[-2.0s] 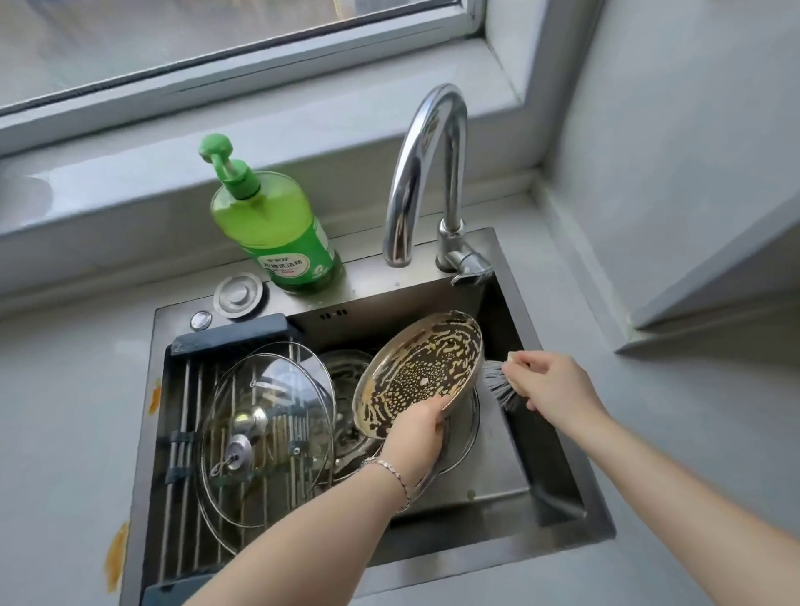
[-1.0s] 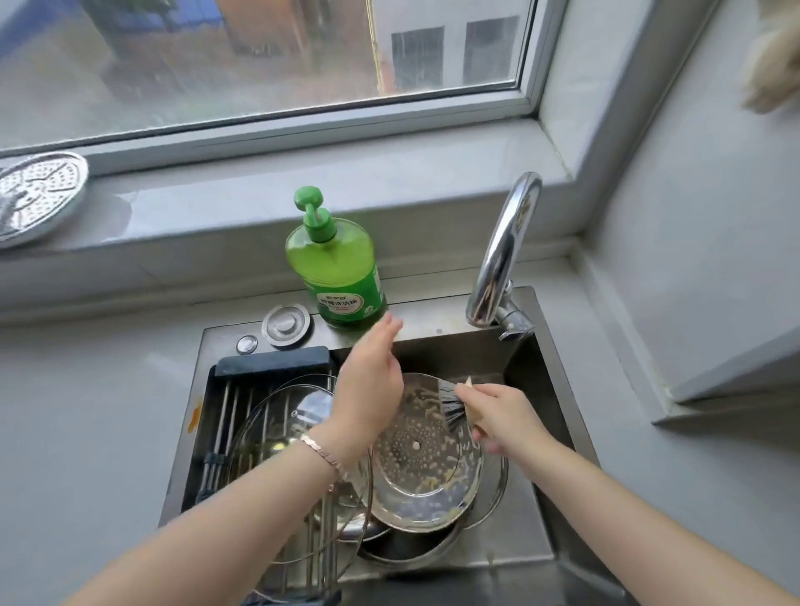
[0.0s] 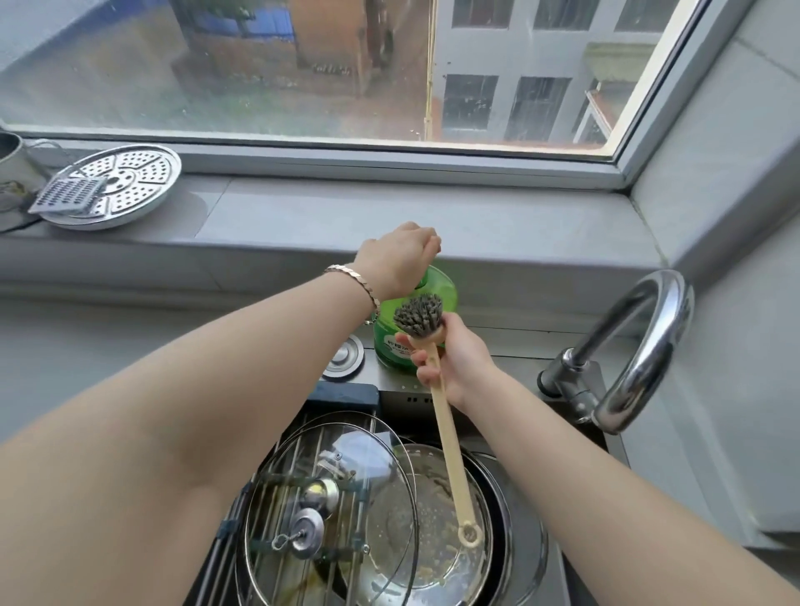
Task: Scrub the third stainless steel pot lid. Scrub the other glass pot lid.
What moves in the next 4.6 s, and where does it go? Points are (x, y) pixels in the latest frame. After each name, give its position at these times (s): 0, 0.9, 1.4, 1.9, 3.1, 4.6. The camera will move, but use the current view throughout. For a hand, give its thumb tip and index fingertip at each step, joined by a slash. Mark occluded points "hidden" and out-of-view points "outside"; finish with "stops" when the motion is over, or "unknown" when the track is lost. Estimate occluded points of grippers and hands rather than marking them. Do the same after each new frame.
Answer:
long-handled dish brush: (441, 406) (486, 585) outside (573, 578) (589, 499) outside
large glass pot lid: (328, 522) (330, 526) (330, 536) (410, 561) outside outside
left hand: (430, 236)/(435, 247) (294, 527)/(284, 519) (299, 528)/(306, 558) (358, 550)/outside (461, 576)/outside (387, 583)/(420, 605)
right hand: (433, 315)/(409, 329) (478, 544)/(492, 588) (442, 594)/(456, 575) (505, 517)/(511, 510) (545, 522)/(597, 445) outside/(503, 529)

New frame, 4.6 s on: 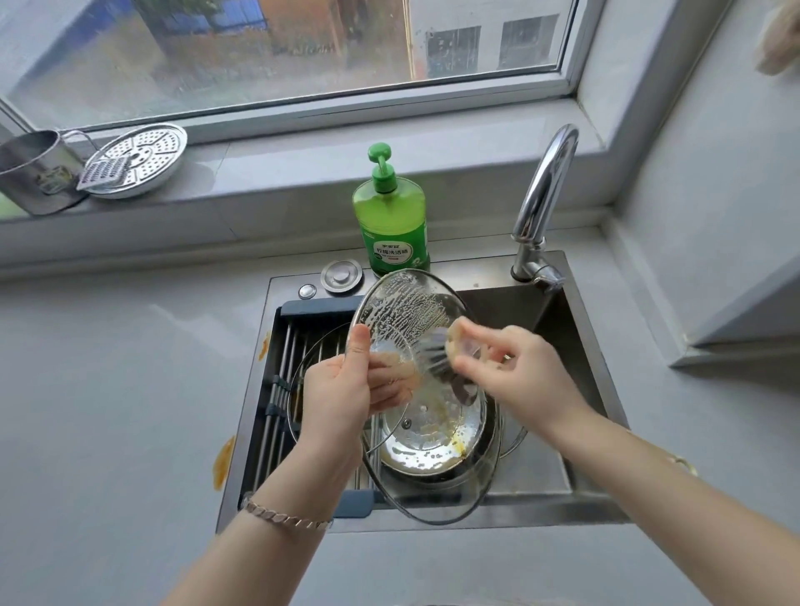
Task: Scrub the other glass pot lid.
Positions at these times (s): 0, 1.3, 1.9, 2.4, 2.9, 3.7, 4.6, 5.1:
long-handled dish brush: (469, 356) (496, 439) (505, 452) (492, 410) (469, 387) (469, 340) (478, 363) (512, 411)
large glass pot lid: (428, 397) (408, 365) (388, 364) (374, 349) (392, 364) (407, 380) (427, 433) (420, 407)
left hand: (368, 325)/(399, 360) (341, 321)/(379, 352) (314, 318)/(350, 342) (297, 313)/(340, 334) (316, 321)/(354, 344) (335, 316)/(368, 348) (358, 335)/(379, 373) (363, 284)/(391, 306)
right hand: (445, 352)/(448, 307) (396, 420)/(392, 364) (411, 434)/(409, 390) (464, 406)/(472, 373) (443, 386)/(448, 346) (449, 341)/(451, 308) (438, 397)/(447, 392) (465, 351)/(464, 365)

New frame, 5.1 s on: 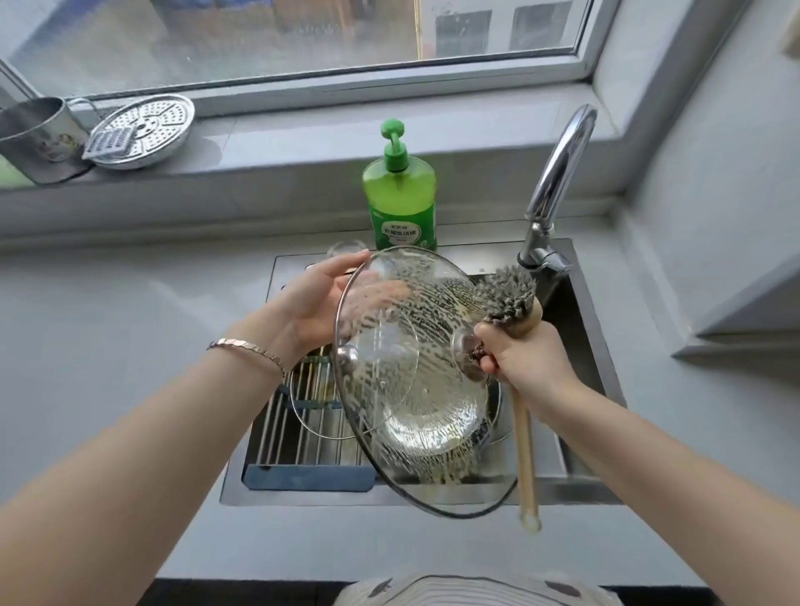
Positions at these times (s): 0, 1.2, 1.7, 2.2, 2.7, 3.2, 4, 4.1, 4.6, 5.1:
long-handled dish brush: (519, 387) (534, 414) (530, 432) (590, 414) (570, 461) (501, 369) (515, 347) (507, 338) (515, 333) (516, 387)
large glass pot lid: (428, 381) (428, 351) (419, 362) (410, 361) (393, 347) (393, 336) (417, 368) (421, 368) (434, 383) (415, 366)
left hand: (376, 257)/(401, 282) (373, 324)/(426, 342) (352, 345)/(409, 361) (320, 343)/(380, 350) (295, 334)/(356, 337) (297, 327)/(361, 334) (327, 334)/(387, 356) (334, 334)/(392, 356) (343, 332)/(399, 361) (334, 318)/(381, 340)
right hand: (474, 328)/(473, 342) (405, 372)/(402, 326) (398, 438)/(383, 390) (475, 355)/(469, 323) (449, 430)/(440, 394) (487, 356)/(479, 345) (510, 322)/(508, 342) (504, 316)/(499, 338) (509, 308)/(506, 316) (513, 366)/(513, 376)

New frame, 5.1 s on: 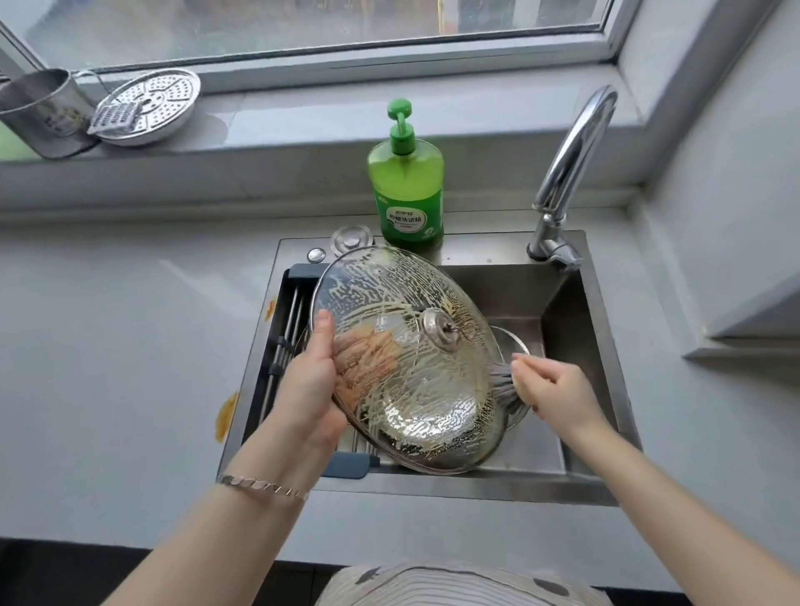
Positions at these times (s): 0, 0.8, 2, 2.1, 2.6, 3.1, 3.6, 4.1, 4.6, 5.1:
long-handled dish brush: (515, 384) (567, 358) (530, 294) (520, 295) (503, 385) (507, 435) (435, 401) (443, 366) (481, 320) (442, 351)
large glass pot lid: (410, 359) (423, 321) (451, 415) (456, 417) (466, 431) (462, 446) (468, 443) (474, 435) (481, 410) (467, 387)
left hand: (329, 306)/(376, 331) (395, 313)/(411, 320) (444, 406)/(451, 396) (437, 405)/(449, 385) (425, 459)/(415, 388) (411, 482)/(411, 410) (421, 485)/(430, 422) (431, 469)/(431, 392) (437, 443)/(439, 357) (427, 427)/(435, 364)
right hand: (513, 363)/(513, 373) (531, 353)/(529, 337) (480, 347)/(473, 345) (473, 342)/(462, 340) (501, 401)/(509, 361) (455, 404)/(458, 384) (441, 421)/(426, 380) (450, 386)/(434, 359) (480, 341)/(474, 304) (445, 373)/(429, 333)

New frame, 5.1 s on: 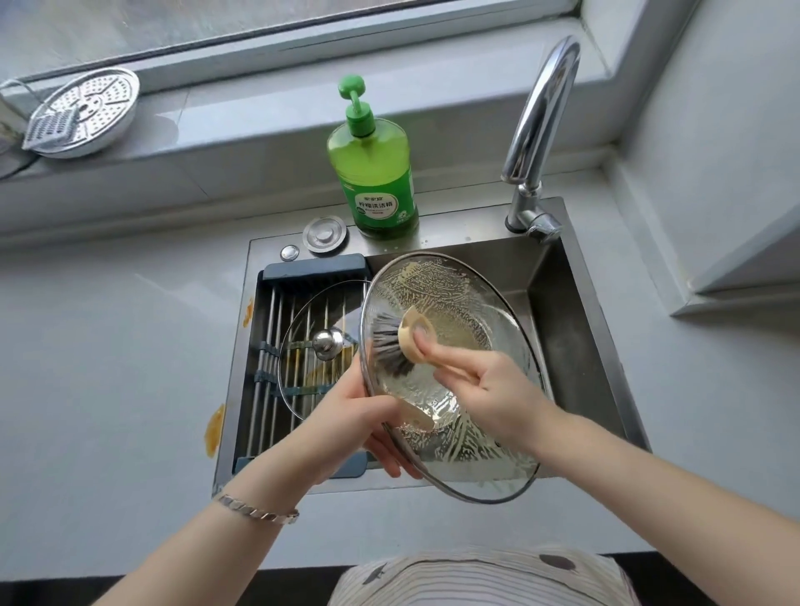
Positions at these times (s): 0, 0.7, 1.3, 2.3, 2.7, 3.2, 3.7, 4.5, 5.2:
long-handled dish brush: (422, 342) (447, 351) (449, 401) (474, 433) (571, 424) (510, 394) (479, 344) (489, 385) (522, 397)
large glass pot lid: (451, 377) (437, 373) (416, 368) (413, 374) (416, 359) (412, 311) (401, 316) (433, 369) (425, 368)
left hand: (414, 424)/(417, 357) (394, 415)/(391, 326) (381, 414)/(373, 334) (355, 409)/(359, 336) (329, 383)/(348, 321) (407, 403)/(373, 320) (392, 412)/(364, 312) (384, 439)/(372, 336) (370, 418)/(367, 326)
right hand: (428, 365)/(406, 325) (445, 366)/(424, 339) (457, 418)/(428, 390) (484, 452)/(453, 435) (527, 338)/(522, 356) (476, 348)/(485, 341) (492, 362)/(453, 341) (500, 391)/(467, 381) (527, 403)/(495, 395)

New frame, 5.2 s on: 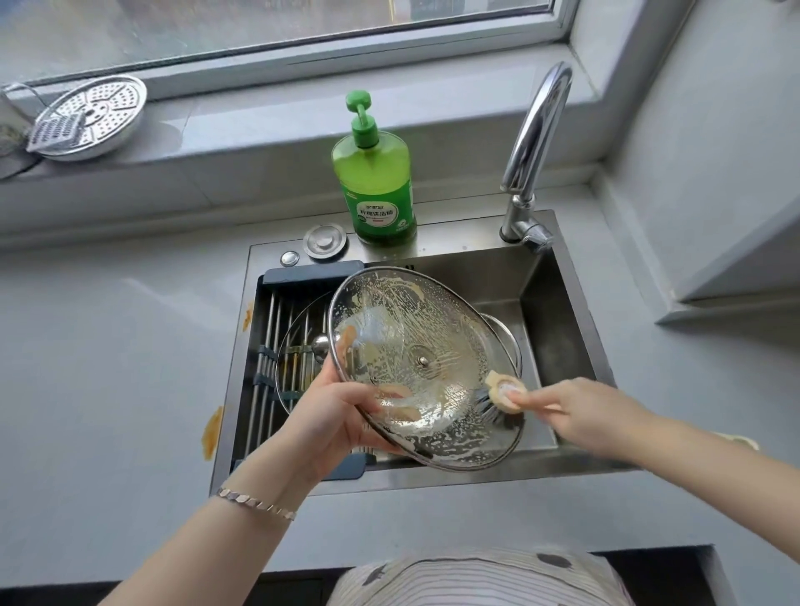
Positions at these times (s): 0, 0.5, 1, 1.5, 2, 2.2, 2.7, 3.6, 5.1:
long-handled dish brush: (519, 396) (526, 343) (561, 320) (540, 312) (534, 312) (515, 290) (436, 251) (406, 230) (403, 316)
large glass pot lid: (426, 367) (452, 388) (487, 326) (481, 344) stops
left hand: (374, 415)/(371, 326) (387, 418)/(407, 345) (450, 348)/(445, 297) (452, 392)/(434, 365) (450, 368)/(426, 356) (441, 279)/(441, 249) (382, 99)/(381, 122) (373, 101)/(381, 122) (253, 335)/(281, 349)
right hand: (523, 402)/(492, 395) (545, 346)/(514, 331) (570, 338)/(556, 312) (545, 329)/(533, 306) (539, 326)/(529, 303) (520, 307)/(510, 283) (406, 199)/(395, 196) (383, 188)/(373, 178) (414, 333)/(399, 313)

